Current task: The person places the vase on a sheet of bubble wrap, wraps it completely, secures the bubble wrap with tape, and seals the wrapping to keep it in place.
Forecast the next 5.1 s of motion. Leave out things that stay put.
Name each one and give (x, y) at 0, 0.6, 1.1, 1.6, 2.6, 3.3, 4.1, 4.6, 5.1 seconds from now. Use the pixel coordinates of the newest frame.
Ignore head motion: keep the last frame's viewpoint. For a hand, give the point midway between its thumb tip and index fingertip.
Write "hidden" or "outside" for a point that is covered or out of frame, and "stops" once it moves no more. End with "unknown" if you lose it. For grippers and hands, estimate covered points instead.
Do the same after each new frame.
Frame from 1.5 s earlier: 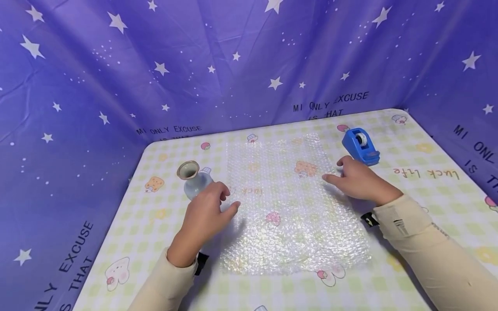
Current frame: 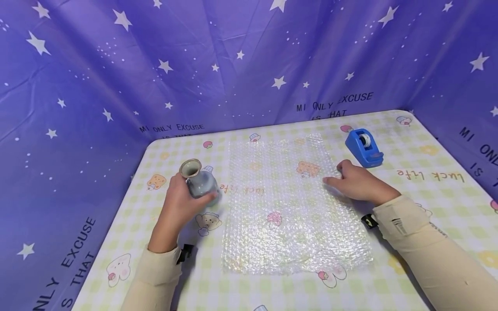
pale blue ceramic vase: (199, 181) (200, 180) (200, 180) (200, 180) (228, 180) (270, 193) (284, 207) (297, 223) (307, 233)
left hand: (210, 183) (210, 184) (211, 183) (211, 183) (233, 183) (273, 198) (282, 210) (293, 225) (299, 235)

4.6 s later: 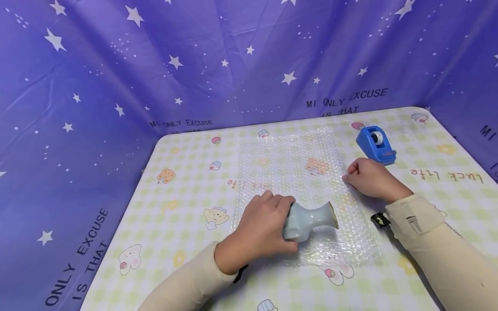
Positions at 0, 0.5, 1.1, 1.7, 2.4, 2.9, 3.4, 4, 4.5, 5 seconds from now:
pale blue ceramic vase: (305, 221) (315, 231) (319, 235) (319, 237) (318, 237) (318, 236) (312, 237) (307, 238) stops
left hand: (301, 223) (307, 233) (311, 236) (313, 238) (311, 240) (311, 239) (307, 233) (303, 227) (303, 227) (304, 233)
right hand: (354, 176) (354, 177) (354, 177) (354, 177) (353, 177) (344, 175) (321, 229) (315, 249) (314, 241) (314, 237)

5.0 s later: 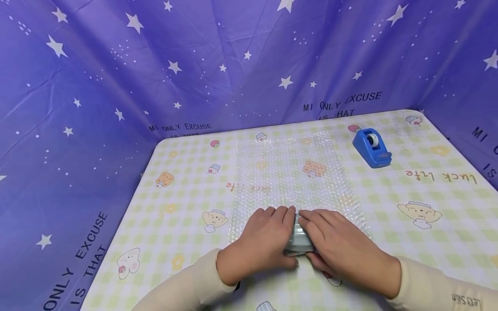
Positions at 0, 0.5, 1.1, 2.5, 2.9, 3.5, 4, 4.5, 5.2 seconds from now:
pale blue ceramic vase: (302, 236) (302, 233) (303, 230) (301, 224) (300, 222) (300, 220) (299, 219) stops
left hand: (301, 234) (300, 236) (300, 237) (300, 225) (301, 222) (301, 221) (300, 220) stops
right hand: (311, 237) (309, 232) (307, 227) (305, 223) (302, 224) (308, 220) (313, 227) (312, 232) (313, 233)

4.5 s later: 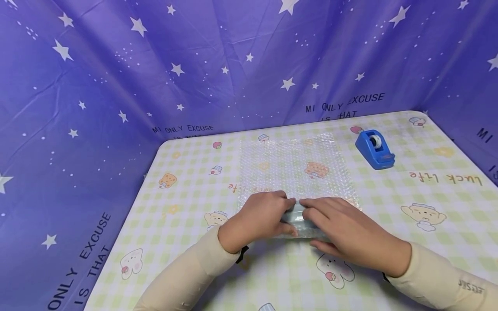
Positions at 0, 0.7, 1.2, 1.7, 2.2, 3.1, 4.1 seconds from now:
right hand: (314, 233) (315, 234) (315, 231) (317, 229) (315, 229) (312, 219) (308, 211)

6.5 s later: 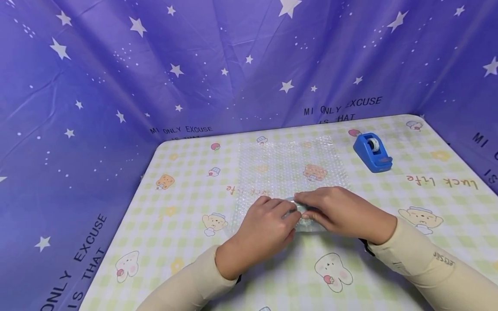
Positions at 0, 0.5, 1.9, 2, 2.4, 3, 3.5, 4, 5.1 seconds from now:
left hand: (302, 221) (301, 220) (302, 213) (302, 213) (300, 215) (300, 214) (298, 213) stops

